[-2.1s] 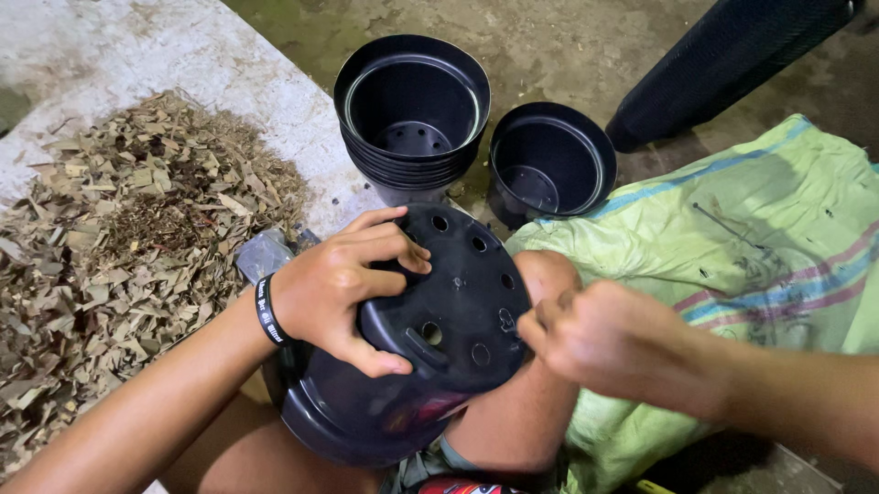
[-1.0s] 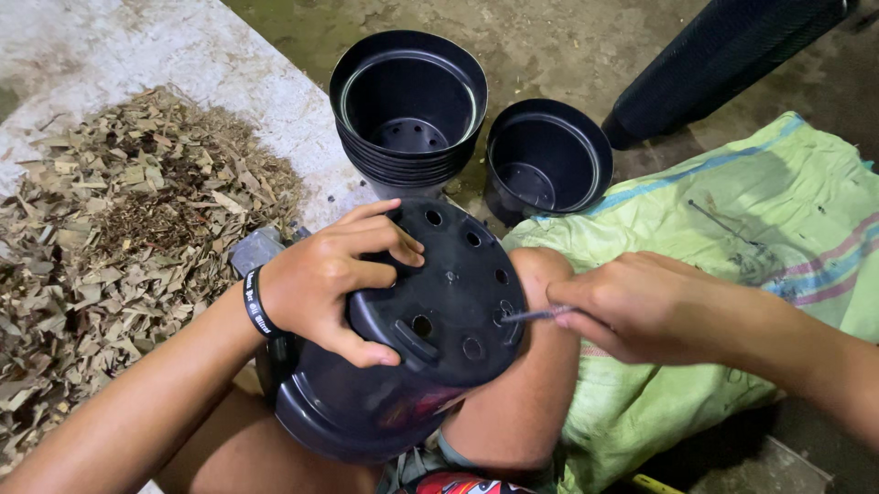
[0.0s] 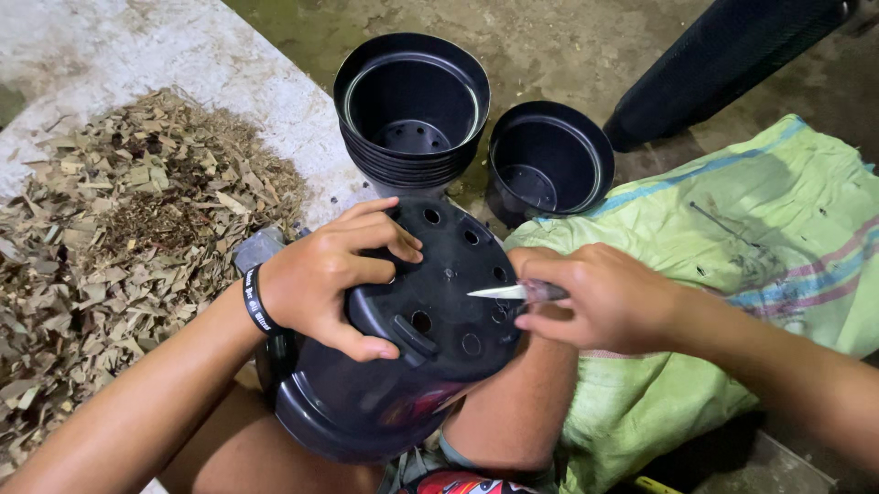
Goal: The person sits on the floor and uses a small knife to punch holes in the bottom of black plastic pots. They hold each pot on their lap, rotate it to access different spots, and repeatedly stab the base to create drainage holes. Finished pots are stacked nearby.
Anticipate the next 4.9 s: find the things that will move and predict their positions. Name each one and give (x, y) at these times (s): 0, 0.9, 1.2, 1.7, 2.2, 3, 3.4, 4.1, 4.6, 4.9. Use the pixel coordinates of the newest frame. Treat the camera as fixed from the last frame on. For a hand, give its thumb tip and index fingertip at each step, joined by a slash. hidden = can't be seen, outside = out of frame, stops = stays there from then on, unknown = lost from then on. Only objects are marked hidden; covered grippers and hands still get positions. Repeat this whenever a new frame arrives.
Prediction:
black plastic pot: (402, 328) (401, 329) (400, 329) (405, 331) (407, 330) (408, 330) (402, 325) (391, 107) (455, 30) (414, 82)
small knife: (519, 292) (547, 255) (526, 309) (519, 323) (519, 325) (517, 307) (555, 215) (566, 31) (417, 92) (428, 117)
left hand: (387, 354)/(382, 288) (386, 361)/(376, 293) (387, 360)/(376, 294) (396, 370)/(387, 297) (397, 364)/(389, 292) (402, 364)/(390, 294) (371, 355)/(354, 291) (251, 116)/(266, 134) (298, 111)/(283, 104) (292, 111)/(280, 106)
right hand: (520, 324)/(532, 296) (561, 279)/(560, 250) (555, 326)/(550, 310) (525, 326)/(531, 323) (550, 336)/(550, 326) (522, 312)/(530, 317) (565, 224)/(580, 230) (509, 65)/(533, 57) (432, 104)/(434, 81) (442, 132)/(452, 121)

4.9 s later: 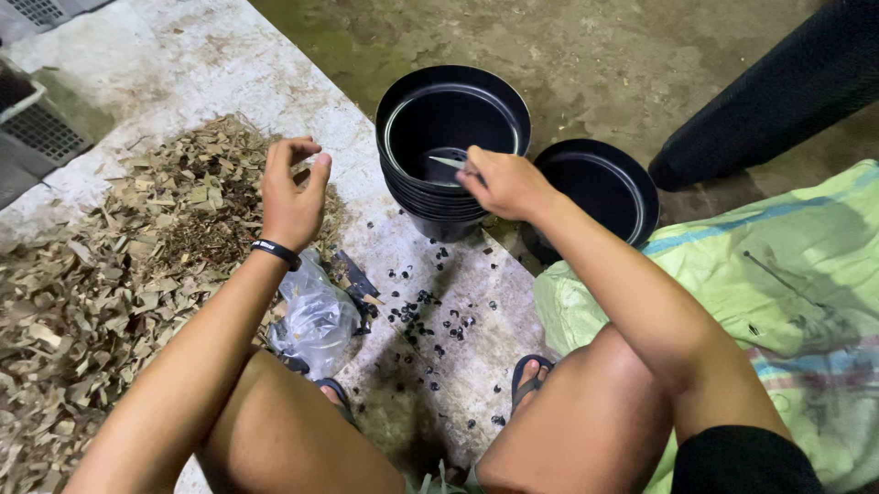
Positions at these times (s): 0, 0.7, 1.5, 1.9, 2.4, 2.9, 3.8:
black plastic pot: (595, 195) (595, 195) (595, 195) (595, 195) (595, 195) (593, 149) (638, 125)
small knife: (453, 163) (569, 239) (560, 231) (560, 233) (615, 208) (637, 245) (622, 246)
left hand: (325, 158)/(315, 152) (335, 191)/(327, 184) (335, 197)/(330, 193) (380, 244)/(379, 227) (561, 267)/(572, 237) (588, 244)/(574, 241) (600, 226)/(592, 223)
right hand: (466, 177)/(477, 168) (563, 249)/(566, 244) (560, 233)/(571, 240) (560, 235)/(565, 237) (603, 214)/(619, 212) (608, 233)/(608, 233) (590, 242)/(592, 248)

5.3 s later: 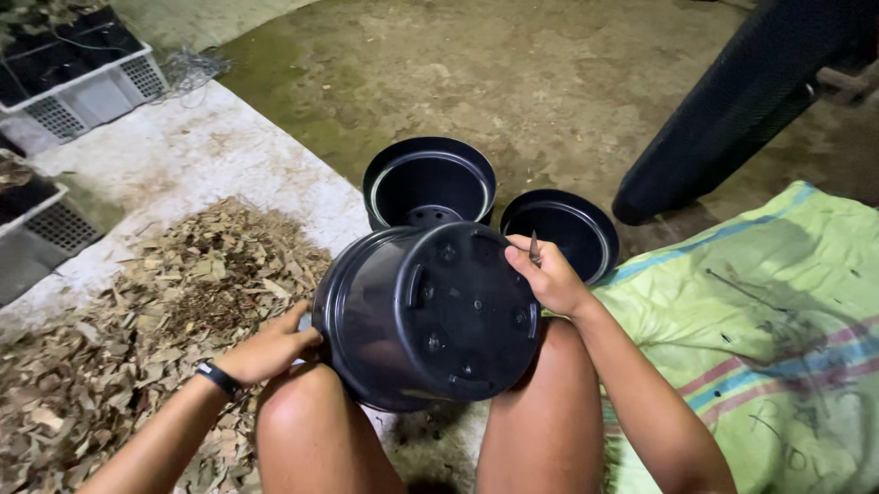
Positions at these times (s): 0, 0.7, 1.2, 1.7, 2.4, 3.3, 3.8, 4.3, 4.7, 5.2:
black plastic pot: (429, 316) (409, 314) (390, 312) (384, 311) (381, 319) (383, 319) (383, 320) (384, 318) (385, 319) (374, 314)
small knife: (534, 250) (505, 250) (506, 282) (485, 278) (491, 285) (482, 283) (493, 278) (490, 276) (483, 277) (506, 295)
left hand: (320, 335)/(320, 307) (436, 185)/(445, 217) (426, 205)/(435, 234) (420, 207)/(425, 235) (432, 215)/(437, 233) (439, 216)/(441, 237) (443, 219)/(443, 239) (444, 217)/(445, 236) (442, 219)/(443, 235) (454, 225)/(444, 229)
right hand: (508, 252)/(491, 255) (479, 256)/(464, 253) (518, 299)/(509, 273) (501, 299)/(507, 283) (494, 288)/(519, 304) (482, 285)/(509, 291) (488, 290)/(507, 281) (491, 285)/(510, 294) (517, 282)/(524, 279) (516, 294)/(519, 316)

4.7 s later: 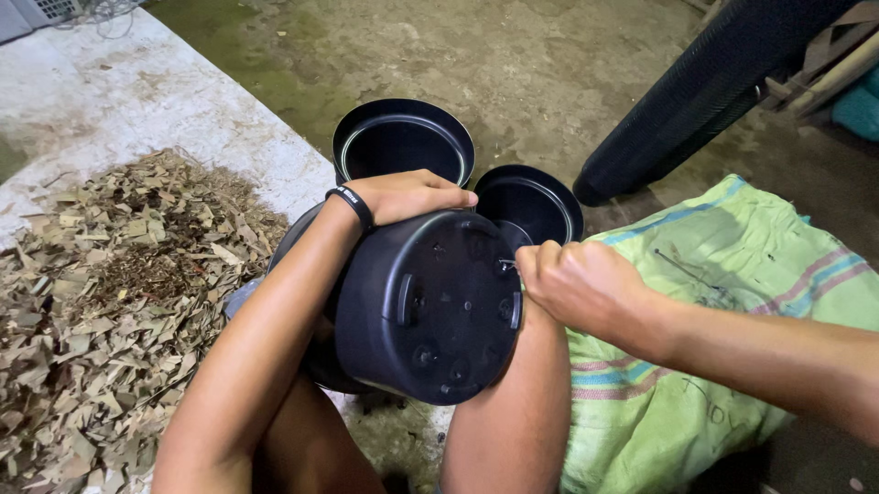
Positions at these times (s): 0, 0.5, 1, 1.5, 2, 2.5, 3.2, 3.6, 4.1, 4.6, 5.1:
black plastic pot: (418, 305) (413, 301) (415, 300) (414, 294) (414, 302) (410, 303) (414, 314) (405, 314) (396, 311) (403, 314) (404, 317)
small knife: (510, 263) (529, 282) (547, 321) (531, 308) (530, 302) (514, 295) (512, 277) (501, 275) (499, 280) (512, 280) (503, 293)
left hand: (474, 201)/(464, 217) (494, 209)/(469, 211) (520, 257)/(489, 233) (514, 237)/(483, 236) (505, 226)/(484, 224) (488, 213)/(471, 226) (469, 201)/(452, 230) (462, 202)/(445, 225) (464, 208)/(444, 227) (465, 207)/(447, 226) (466, 211)/(442, 233)
right hand: (545, 270)/(552, 267) (539, 282)/(542, 303) (559, 316)/(551, 335) (531, 318)/(530, 339) (530, 314)/(542, 321) (527, 315)/(543, 312) (557, 303)/(551, 285) (547, 297)/(524, 261) (515, 288)/(532, 295) (523, 294)/(538, 285) (515, 312)/(533, 308)

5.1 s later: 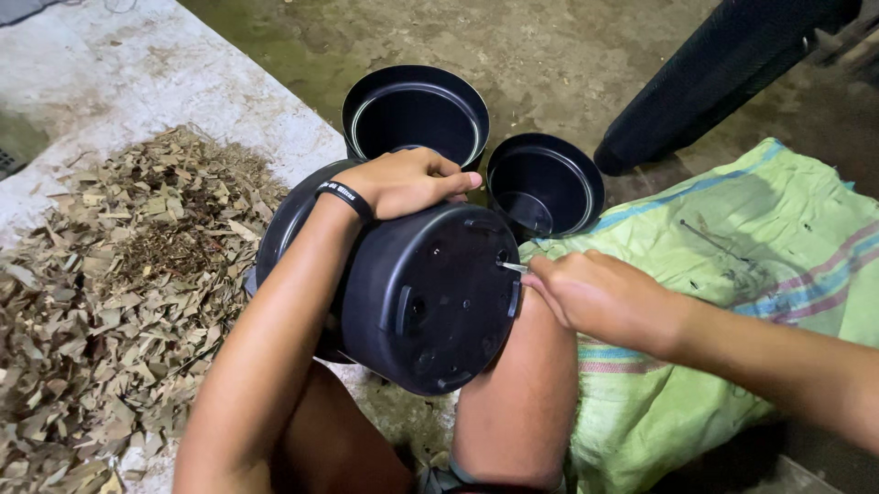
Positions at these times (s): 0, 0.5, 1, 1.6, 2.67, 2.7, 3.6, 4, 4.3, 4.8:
small knife: (516, 268) (519, 264) (538, 274) (515, 289) (502, 278) (502, 278) (512, 293) (509, 292) stops
left hand: (478, 181)/(454, 205) (472, 178)/(450, 205) (456, 164)/(443, 204) (449, 163)/(442, 203) (446, 166)/(436, 205) (446, 166)/(435, 205) (453, 173)/(430, 206) (456, 169)/(431, 208) (459, 176)/(432, 208) (457, 175)/(422, 210)
right hand: (529, 287)/(548, 283) (530, 282)/(544, 269) (561, 291)/(556, 270) (560, 311)/(535, 272) (549, 297)/(535, 267) (547, 297)/(536, 270) (517, 286)/(520, 298) (554, 308)/(532, 270) (546, 320)/(526, 284) (519, 298)/(506, 301)

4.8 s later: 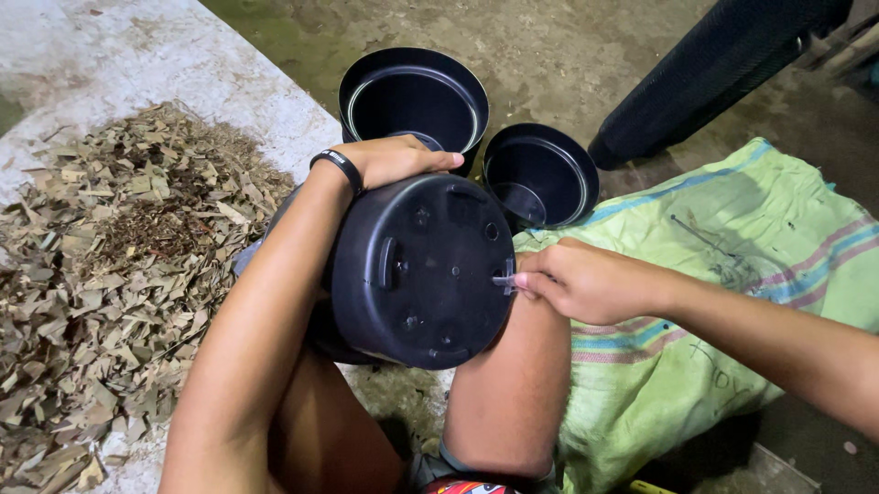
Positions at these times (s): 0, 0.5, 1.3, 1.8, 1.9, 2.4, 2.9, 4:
small knife: (507, 281) (512, 281) (514, 274) (522, 301) (521, 301) (505, 303) (494, 297) (493, 310)
left hand: (460, 158)/(423, 193) (459, 153)/(431, 194) (453, 155)/(430, 192) (448, 149)/(434, 186) (447, 148)/(436, 185) (439, 146)/(428, 186) (441, 147)/(423, 186) (451, 156)/(433, 184)
right hand: (521, 282)/(507, 286) (531, 283)/(533, 293) (522, 264)/(524, 297) (551, 307)/(552, 307) (546, 314)/(553, 304) (545, 323)/(518, 286) (546, 318)/(526, 288) (504, 302)/(514, 315)

